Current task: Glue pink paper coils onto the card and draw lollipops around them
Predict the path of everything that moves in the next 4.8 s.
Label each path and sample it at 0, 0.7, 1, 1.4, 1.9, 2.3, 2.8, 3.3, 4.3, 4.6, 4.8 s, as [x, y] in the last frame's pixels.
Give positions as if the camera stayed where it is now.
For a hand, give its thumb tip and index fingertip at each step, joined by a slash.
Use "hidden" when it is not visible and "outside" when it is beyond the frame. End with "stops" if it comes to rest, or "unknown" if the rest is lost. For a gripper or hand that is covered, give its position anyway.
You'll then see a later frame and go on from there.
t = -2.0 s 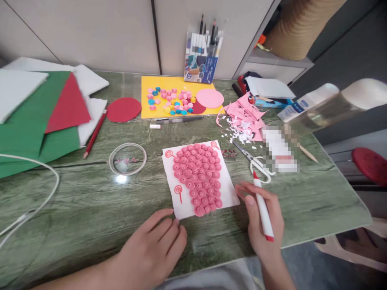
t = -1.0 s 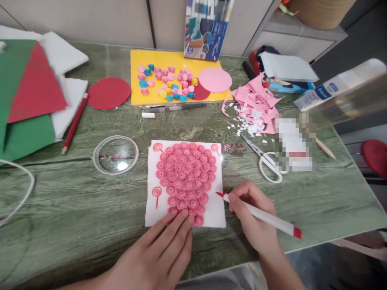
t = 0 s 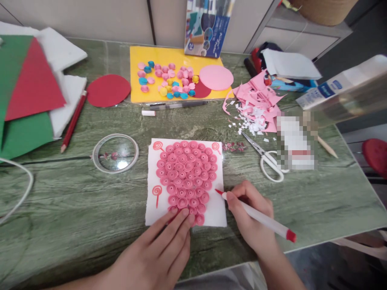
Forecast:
white marker with red tip: [256, 214] [254, 213] [256, 214] [258, 215] [253, 213] [251, 211] [255, 212] [258, 214] [267, 216] [262, 214] [261, 214]
right hand: [228, 194]/[234, 207] [226, 194]/[232, 205] [228, 194]/[235, 206] [229, 197]/[236, 209] [224, 197]/[230, 208] [223, 196]/[229, 203] [228, 191]/[235, 205] [231, 192]/[240, 208] [236, 195]/[244, 213] [233, 195]/[239, 211] [232, 195]/[240, 211]

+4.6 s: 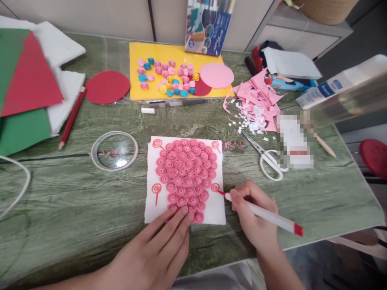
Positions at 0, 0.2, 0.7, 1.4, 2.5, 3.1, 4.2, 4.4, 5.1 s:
white marker with red tip: [261, 212] [260, 212] [275, 215] [256, 227] [272, 225] [252, 228] [250, 227] [251, 228] [254, 229]
left hand: [180, 253]/[189, 234] [180, 254]/[190, 234] [179, 253]/[190, 233] [180, 248]/[191, 232] [185, 253]/[195, 226] [180, 253]/[192, 229] stops
right hand: [232, 193]/[238, 209] [231, 193]/[239, 209] [242, 192]/[249, 209] [236, 209]/[242, 211] [239, 199]/[238, 203] [224, 204]/[232, 217] [223, 203]/[230, 217] [224, 202]/[231, 216] [227, 203]/[233, 219]

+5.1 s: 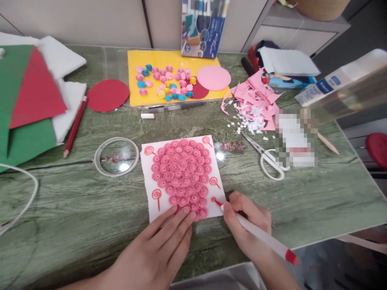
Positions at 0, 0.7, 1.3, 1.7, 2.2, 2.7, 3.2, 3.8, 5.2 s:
white card with pink paper coils: [182, 177] [181, 179] [181, 179] [181, 178] [181, 177] [182, 178] [181, 177] [182, 177] [183, 186]
white marker with red tip: [255, 230] [251, 228] [251, 227] [256, 228] [258, 231] [266, 231] [260, 230] [260, 231] [302, 256]
right hand: [228, 204]/[235, 221] [221, 206]/[230, 220] [222, 200]/[231, 214] [226, 202]/[235, 218] [229, 206]/[239, 223] [230, 207]/[241, 225] [228, 207]/[238, 224] [228, 208]/[240, 227] [272, 217]/[277, 220]

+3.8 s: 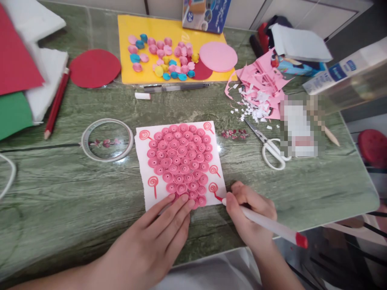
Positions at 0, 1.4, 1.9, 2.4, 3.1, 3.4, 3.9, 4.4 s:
white card with pink paper coils: [180, 164] [182, 174] [183, 174] [180, 184] [181, 182] [181, 181] [180, 177] [188, 171]
white marker with red tip: [261, 219] [305, 244] [361, 257] hidden [267, 163] [253, 169] [203, 226] [228, 223]
left hand: [179, 238]/[191, 218] [184, 247]/[196, 219] [180, 237]/[189, 223] [157, 215]/[177, 203] [111, 158]/[123, 145] [113, 163]/[128, 149] [112, 167]/[127, 154] [114, 174]/[129, 162]
right hand: [228, 196]/[240, 215] [277, 205]/[281, 208] unknown

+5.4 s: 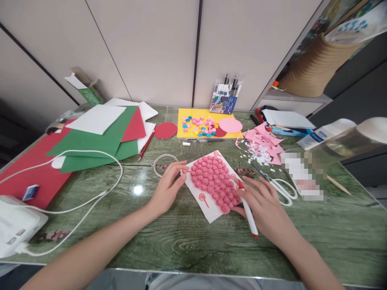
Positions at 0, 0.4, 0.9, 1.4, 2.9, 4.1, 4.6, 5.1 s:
white card with pink paper coils: [214, 183] [214, 180] [211, 172] [210, 169] [212, 166] [213, 166] [215, 166] [212, 169]
white marker with red tip: [248, 209] [248, 207] [246, 190] [251, 197] [251, 194] [259, 195] [266, 195] [263, 189]
left hand: [185, 175]/[190, 173] [185, 174]/[189, 171] [184, 172]/[187, 166] [193, 199]/[199, 194] [179, 178]/[189, 172] [182, 179]/[188, 175] [180, 177]/[191, 173] [181, 179]/[190, 178]
right hand: [234, 205]/[236, 195] [235, 200]/[236, 193] [241, 184]/[240, 177] [232, 190]/[235, 193] [237, 193]/[239, 184] [241, 185]/[245, 193] [244, 184]/[247, 190] [245, 179]/[251, 189]

